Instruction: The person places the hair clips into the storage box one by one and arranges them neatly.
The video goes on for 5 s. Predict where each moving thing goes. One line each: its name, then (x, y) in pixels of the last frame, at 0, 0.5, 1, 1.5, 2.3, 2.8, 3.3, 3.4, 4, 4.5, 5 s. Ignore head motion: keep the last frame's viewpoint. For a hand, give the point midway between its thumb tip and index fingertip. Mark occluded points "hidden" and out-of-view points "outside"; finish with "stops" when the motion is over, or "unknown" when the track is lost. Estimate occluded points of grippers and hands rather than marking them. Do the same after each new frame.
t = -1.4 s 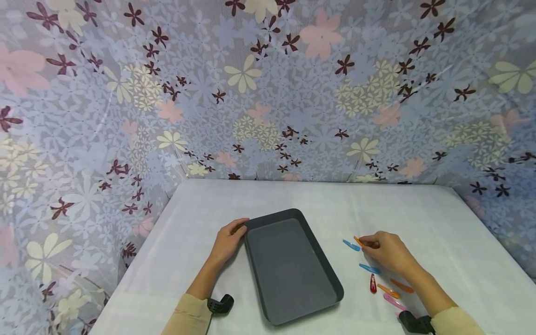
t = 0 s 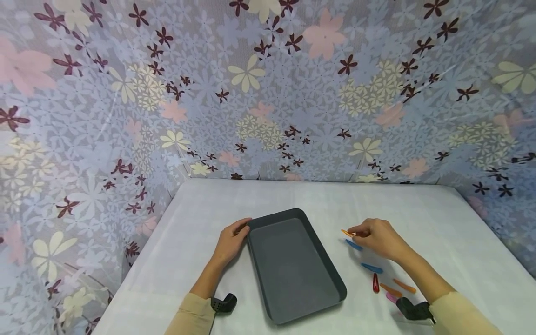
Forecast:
orange hair clip: (347, 233) (339, 231) (327, 230) (316, 229) (300, 228) (295, 227) (288, 229) (286, 229) (278, 233) (272, 232) (269, 233)
right hand: (355, 233) (348, 232) (335, 231) (325, 231) (310, 228) (303, 227) (296, 229) (295, 229) (286, 232) (280, 233) (278, 232)

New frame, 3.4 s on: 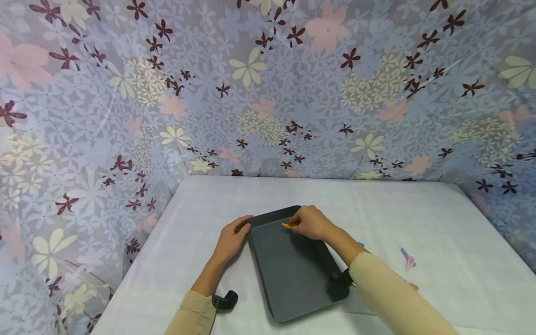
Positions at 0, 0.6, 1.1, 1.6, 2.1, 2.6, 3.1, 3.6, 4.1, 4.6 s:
orange hair clip: (287, 226) (279, 229) (274, 229) (270, 230) (266, 231) (264, 230) (260, 231) stops
right hand: (296, 226) (288, 228) (282, 230) (279, 229) (275, 230) (273, 229) (268, 228) stops

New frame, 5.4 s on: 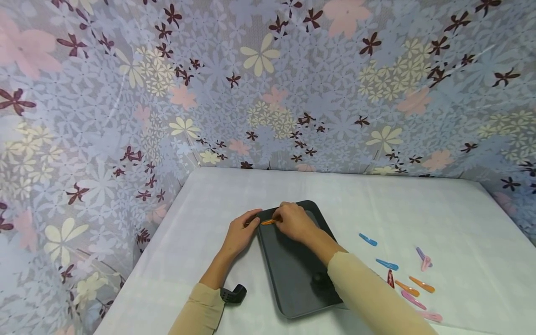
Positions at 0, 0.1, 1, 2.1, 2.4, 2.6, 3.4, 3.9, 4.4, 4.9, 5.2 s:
right hand: (280, 220) (282, 220) (293, 217) (313, 219) (320, 217) (324, 216) (344, 221) (355, 225) (363, 232) (369, 236) (372, 238)

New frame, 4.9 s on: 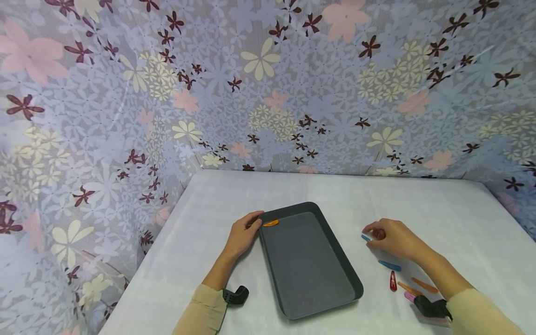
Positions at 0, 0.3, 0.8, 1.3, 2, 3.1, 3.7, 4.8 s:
blue hair clip: (368, 239) (368, 239) (369, 240) (368, 240) (366, 236) (356, 231) (348, 225) (338, 226)
right hand: (370, 237) (373, 239) (375, 240) (375, 239) (374, 236) (364, 231) (356, 226) (346, 226)

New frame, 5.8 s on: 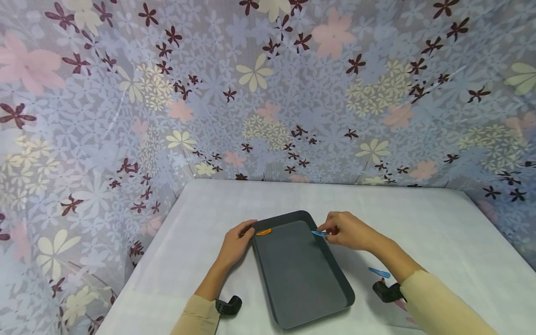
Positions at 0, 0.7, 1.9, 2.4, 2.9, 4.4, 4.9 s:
blue hair clip: (319, 234) (311, 231) (293, 232) (287, 230) (282, 229) (277, 229) (277, 228)
right hand: (327, 234) (319, 231) (302, 231) (296, 230) (292, 230) (288, 228) (288, 228)

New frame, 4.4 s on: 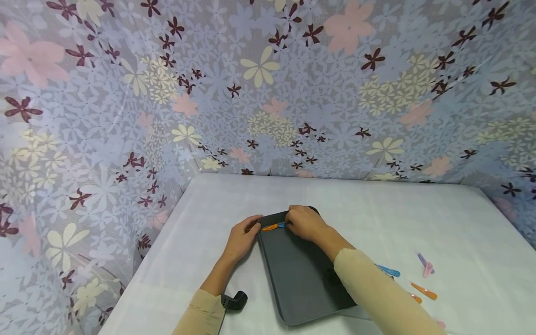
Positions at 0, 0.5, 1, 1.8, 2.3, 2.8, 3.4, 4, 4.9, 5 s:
right hand: (294, 225) (293, 224) (293, 223) (307, 219) (326, 219) (341, 222) (356, 232) (368, 241) (378, 247) (379, 249)

